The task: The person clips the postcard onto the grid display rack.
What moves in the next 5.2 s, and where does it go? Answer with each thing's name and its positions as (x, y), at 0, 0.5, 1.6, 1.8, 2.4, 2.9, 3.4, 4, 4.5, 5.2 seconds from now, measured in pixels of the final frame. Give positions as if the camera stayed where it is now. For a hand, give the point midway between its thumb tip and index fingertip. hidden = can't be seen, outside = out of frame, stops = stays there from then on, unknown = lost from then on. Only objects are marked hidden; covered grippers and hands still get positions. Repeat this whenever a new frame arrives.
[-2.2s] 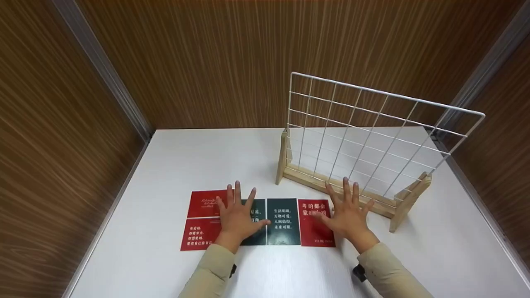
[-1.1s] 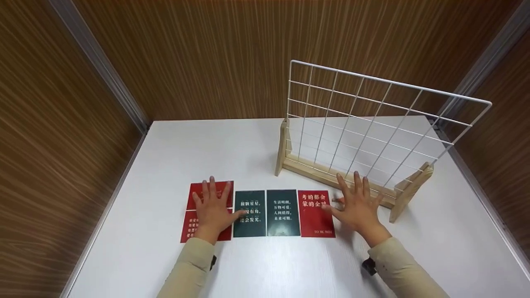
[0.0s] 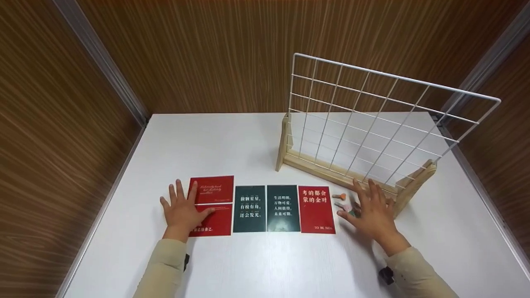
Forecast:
left hand: (207, 195) (201, 200) (198, 203) (198, 203) (193, 203) (192, 205) (194, 209) (195, 208) stops
right hand: (350, 193) (355, 199) (365, 210) (365, 210) (365, 212) (366, 213) (366, 214) (366, 215) (367, 215) (368, 209)

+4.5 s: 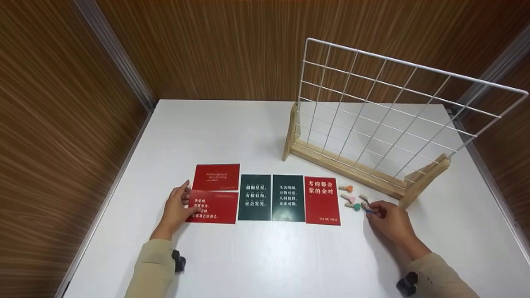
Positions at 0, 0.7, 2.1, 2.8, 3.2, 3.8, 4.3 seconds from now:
red postcard with Chinese text: (213, 207) (215, 203) (214, 191) (227, 166) (237, 155) (255, 142) (276, 130)
wooden clip with blue heart: (367, 209) (367, 201) (374, 183) (368, 166) (364, 158) (358, 139) (352, 121)
left hand: (199, 192) (201, 191) (200, 177) (210, 152) (221, 139) (238, 125) (258, 111)
right hand: (373, 208) (375, 202) (381, 183) (375, 166) (372, 157) (365, 139) (361, 119)

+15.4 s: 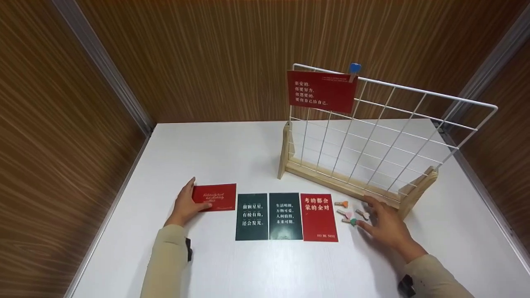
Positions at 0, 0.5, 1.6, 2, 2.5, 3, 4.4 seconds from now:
red postcard with English script: (214, 197) (214, 197) (214, 197) (214, 199) (214, 201) (215, 200) (228, 178)
wooden clip with white heart: (362, 214) (362, 214) (361, 213) (361, 211) (361, 209) (361, 208) (359, 193)
left hand: (208, 188) (206, 190) (207, 190) (204, 189) (199, 189) (201, 191) (213, 168)
right hand: (364, 208) (367, 208) (366, 210) (366, 208) (365, 208) (365, 207) (364, 188)

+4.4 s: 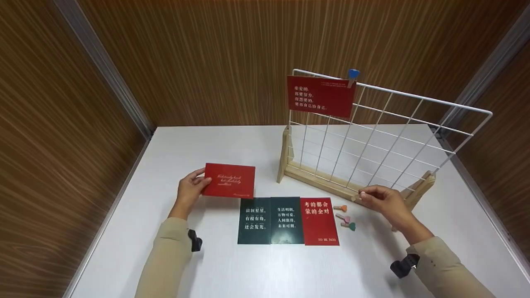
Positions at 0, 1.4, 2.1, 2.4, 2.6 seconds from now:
red postcard with English script: (229, 180) (278, 158) (307, 155) (319, 153) (327, 151)
wooden clip with white heart: (358, 197) (361, 163) (364, 147) (367, 140) (370, 136)
left hand: (214, 171) (260, 146) (286, 141) (297, 138) (305, 137)
right hand: (364, 193) (371, 157) (375, 143) (378, 138) (380, 133)

